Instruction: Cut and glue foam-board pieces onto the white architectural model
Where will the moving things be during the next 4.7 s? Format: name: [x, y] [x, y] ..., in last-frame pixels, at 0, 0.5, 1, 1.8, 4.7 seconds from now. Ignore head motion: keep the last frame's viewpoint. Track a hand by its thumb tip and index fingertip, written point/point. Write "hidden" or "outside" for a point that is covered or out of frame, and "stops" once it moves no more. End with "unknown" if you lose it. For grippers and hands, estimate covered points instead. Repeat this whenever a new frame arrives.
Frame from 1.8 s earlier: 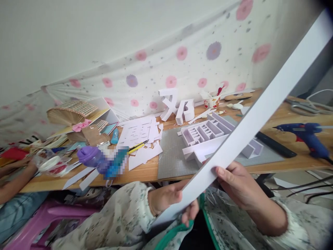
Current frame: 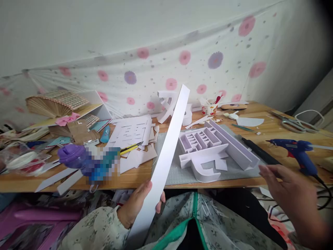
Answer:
long white foam-board strip: [166, 156] [165, 150] [164, 145] [188, 148] [180, 136]
right hand: [264, 169]/[264, 172] [298, 169]/[290, 168] [248, 183]/[242, 182] [172, 181]/[171, 197] [296, 101]/[295, 99]

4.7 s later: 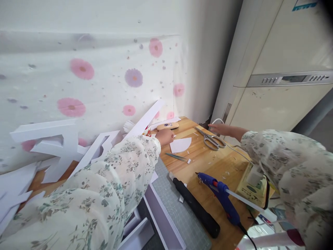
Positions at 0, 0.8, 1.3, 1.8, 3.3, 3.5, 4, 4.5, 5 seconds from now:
white egg-shaped device with cord: hidden [215, 87] hidden hidden outside outside outside hidden hidden
left hand: [176, 137]/[175, 134] [235, 51]/[236, 89] unknown
right hand: [207, 123]/[207, 121] [230, 128]/[223, 132] unknown

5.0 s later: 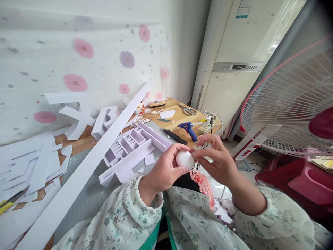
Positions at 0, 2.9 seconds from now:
white egg-shaped device with cord: [185, 160] [193, 117]
left hand: [191, 169]/[188, 151] [169, 205]/[174, 199]

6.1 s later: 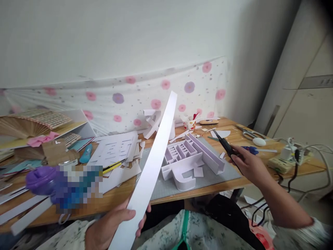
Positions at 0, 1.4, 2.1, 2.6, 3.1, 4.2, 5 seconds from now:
long white foam-board strip: [155, 161] [184, 167] [193, 160] [198, 157] [198, 155] [202, 162] [195, 176]
white foam-board strip piece: hidden hidden [146, 207] [128, 192] hidden [144, 134] [144, 134]
black utility knife: [227, 147] hidden [197, 172] [200, 178] [207, 172] [223, 175] [213, 186]
white foam-board architectural model: [190, 160] [190, 160] [190, 160] [190, 160] [190, 160] [190, 157] [182, 159]
left hand: [137, 213]/[150, 209] [154, 222]/[170, 203] [148, 201]/[155, 207] [122, 199]/[132, 189] unknown

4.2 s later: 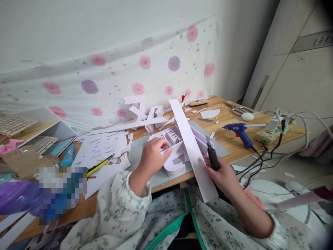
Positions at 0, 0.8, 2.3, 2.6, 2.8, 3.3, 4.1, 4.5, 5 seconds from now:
long white foam-board strip: [191, 147] [186, 162] [211, 130] [207, 134] [206, 135] [220, 143] [200, 149] [203, 147] [209, 142]
black utility knife: [213, 157] [203, 170] [238, 146] [226, 138] [220, 134] [242, 135] [220, 140] [219, 138] [190, 187]
white foam-board architectural model: [178, 146] [170, 149] [172, 144] [172, 144] [172, 144] [172, 144] [171, 149] [174, 146] [174, 146]
left hand: [171, 148]/[170, 147] [157, 178]/[160, 171] [155, 152]/[152, 157] [159, 150]/[157, 154] [160, 150]/[159, 154] [160, 174]/[157, 150] [155, 154]/[154, 152] [166, 155]/[163, 157] [163, 154]/[162, 157]
right hand: [203, 165]/[203, 158] [194, 174]/[195, 173] [217, 152]/[220, 140] unknown

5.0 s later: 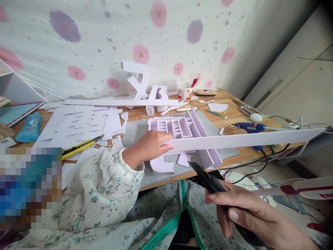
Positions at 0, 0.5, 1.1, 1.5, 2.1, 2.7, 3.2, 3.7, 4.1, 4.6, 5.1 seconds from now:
long white foam-board strip: [239, 140] [234, 141] [237, 139] [237, 139] [235, 140] [207, 142] [251, 127] [184, 137] [189, 139] stops
black utility knife: [221, 194] [243, 205] [215, 151] [216, 152] [221, 148] [249, 170] [301, 209] [241, 224] [208, 232] [199, 228] [200, 232]
left hand: [173, 145]/[169, 147] [171, 145]/[174, 146] [172, 145]/[173, 146] [172, 146]/[173, 147] [174, 147]/[173, 148] [170, 145]/[169, 149] [155, 147]/[153, 149] [136, 170]/[133, 178] [138, 173]/[133, 180] [138, 173]/[135, 179] [138, 173]/[132, 182]
right hand: [232, 210]/[213, 189] [211, 183]/[205, 168] [194, 156]/[193, 149] [189, 154]/[192, 150] [190, 150]/[193, 150] unknown

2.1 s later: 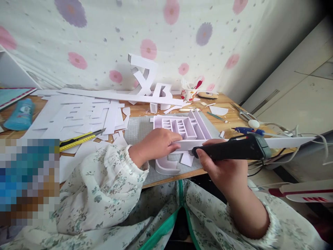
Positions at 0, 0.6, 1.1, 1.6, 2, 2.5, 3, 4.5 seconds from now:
long white foam-board strip: [242, 143] [214, 143] [265, 130] [194, 136] [197, 139] stops
black utility knife: [232, 149] [263, 171] [319, 209] [257, 223] [221, 231] [212, 227] [214, 230] [208, 229]
left hand: [180, 146]/[178, 146] [176, 144]/[174, 147] [167, 144]/[163, 146] [145, 167]/[140, 174] [145, 169]/[139, 177] [144, 170]/[141, 176] [144, 170]/[138, 179] [144, 170]/[138, 179]

